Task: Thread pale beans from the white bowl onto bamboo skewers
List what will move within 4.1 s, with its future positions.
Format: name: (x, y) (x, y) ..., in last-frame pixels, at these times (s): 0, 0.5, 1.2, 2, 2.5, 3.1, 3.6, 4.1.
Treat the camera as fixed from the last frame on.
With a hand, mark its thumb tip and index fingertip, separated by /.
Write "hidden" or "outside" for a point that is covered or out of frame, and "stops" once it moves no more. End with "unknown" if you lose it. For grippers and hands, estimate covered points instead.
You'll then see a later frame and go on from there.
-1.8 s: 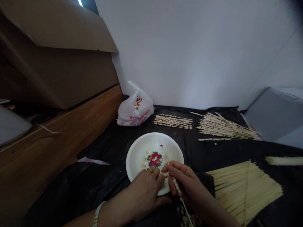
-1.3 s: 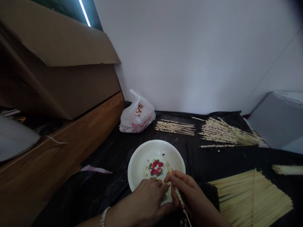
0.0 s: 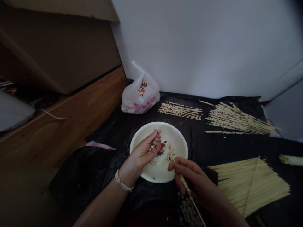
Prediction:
bamboo skewer threaded with beans: (187, 187) (186, 187) (182, 181) (179, 180) (178, 178) stops
left hand: (158, 133)/(158, 131) (156, 139)/(158, 131) (156, 139)/(158, 130) (157, 134)/(159, 130) (158, 136)/(158, 131) (158, 134)/(158, 130) stops

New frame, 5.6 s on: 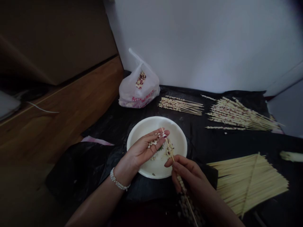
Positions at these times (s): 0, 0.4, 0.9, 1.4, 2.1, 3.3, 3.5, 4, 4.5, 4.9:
left hand: (161, 137)/(163, 129) (158, 131)/(159, 128) (157, 132)/(157, 125) (158, 133)/(157, 126) (158, 129)/(158, 126) (161, 135)/(161, 132) (159, 131)/(161, 129) (158, 134)/(160, 128) (156, 130)/(159, 124) (157, 137)/(159, 126)

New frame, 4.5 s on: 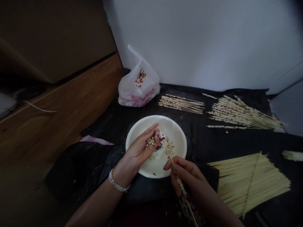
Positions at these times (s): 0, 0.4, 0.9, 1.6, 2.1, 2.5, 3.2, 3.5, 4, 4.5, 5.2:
bamboo skewer threaded with beans: (178, 177) (176, 177) (175, 177) (177, 177) (175, 177) (175, 177) (174, 177) (176, 178) (176, 178) (177, 178) (172, 168)
handful of pale beans: (151, 142) (151, 142) (151, 142) (151, 142) (151, 142) (151, 142) (151, 142) (151, 143) (152, 143) (151, 143) (144, 136)
left hand: (156, 130)/(158, 124) (157, 136)/(159, 125) (159, 143)/(158, 125) (159, 144)/(159, 126) (159, 145)/(157, 126) (158, 144)/(157, 125) (159, 145)/(158, 126) (157, 132)/(159, 127) (162, 146)/(160, 127) (162, 145)/(161, 130) (145, 122)/(147, 120)
right hand: (171, 163)/(165, 170) (169, 163)/(164, 171) (168, 164)/(163, 172) (169, 164)/(163, 172) (167, 165)/(161, 173) (168, 164)/(162, 172) (168, 165)/(162, 173) (168, 166)/(162, 172) (169, 164)/(163, 171) (169, 164)/(162, 170) (170, 166)/(158, 173)

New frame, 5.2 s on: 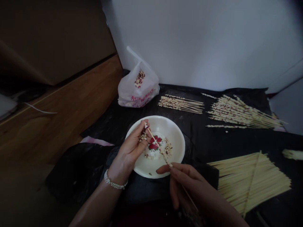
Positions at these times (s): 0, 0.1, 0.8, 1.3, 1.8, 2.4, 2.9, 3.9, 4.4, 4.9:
bamboo skewer threaded with beans: (171, 168) (168, 164) (167, 164) (171, 159) (172, 161) (170, 162) (175, 179) (185, 178) (184, 179) (182, 180)
handful of pale beans: (143, 136) (139, 133) (141, 133) (156, 140) (155, 141) (152, 142) (150, 143) (155, 144) stops
left hand: (144, 122)/(146, 121) (140, 121)/(142, 119) (144, 121)/(145, 120) (162, 129)/(162, 128) (162, 130)/(163, 130) unknown
right hand: (169, 166)/(158, 173) (167, 169)/(159, 183) (166, 170)/(161, 191) (170, 164)/(163, 181) (169, 163)/(161, 178) (170, 167)/(160, 183) (182, 153)/(172, 168) (175, 160)/(169, 170) (174, 161)/(169, 172) (173, 162)/(168, 174)

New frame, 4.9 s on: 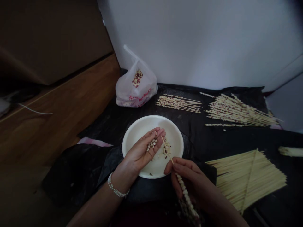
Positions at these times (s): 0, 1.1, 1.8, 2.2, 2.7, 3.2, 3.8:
handful of pale beans: (152, 144) (153, 146) (153, 144) (153, 145) (153, 146) (153, 146) (156, 153)
left hand: (157, 135)/(159, 128) (160, 137)/(160, 129) (158, 136)/(159, 127) (159, 136)/(158, 129) (161, 137)/(160, 131) (158, 134)/(161, 133) (165, 139)/(168, 139)
right hand: (171, 162)/(166, 174) (170, 164)/(164, 173) (169, 164)/(163, 174) (170, 163)/(163, 172) (170, 162)/(163, 171) (170, 162)/(163, 172) (172, 160)/(165, 167)

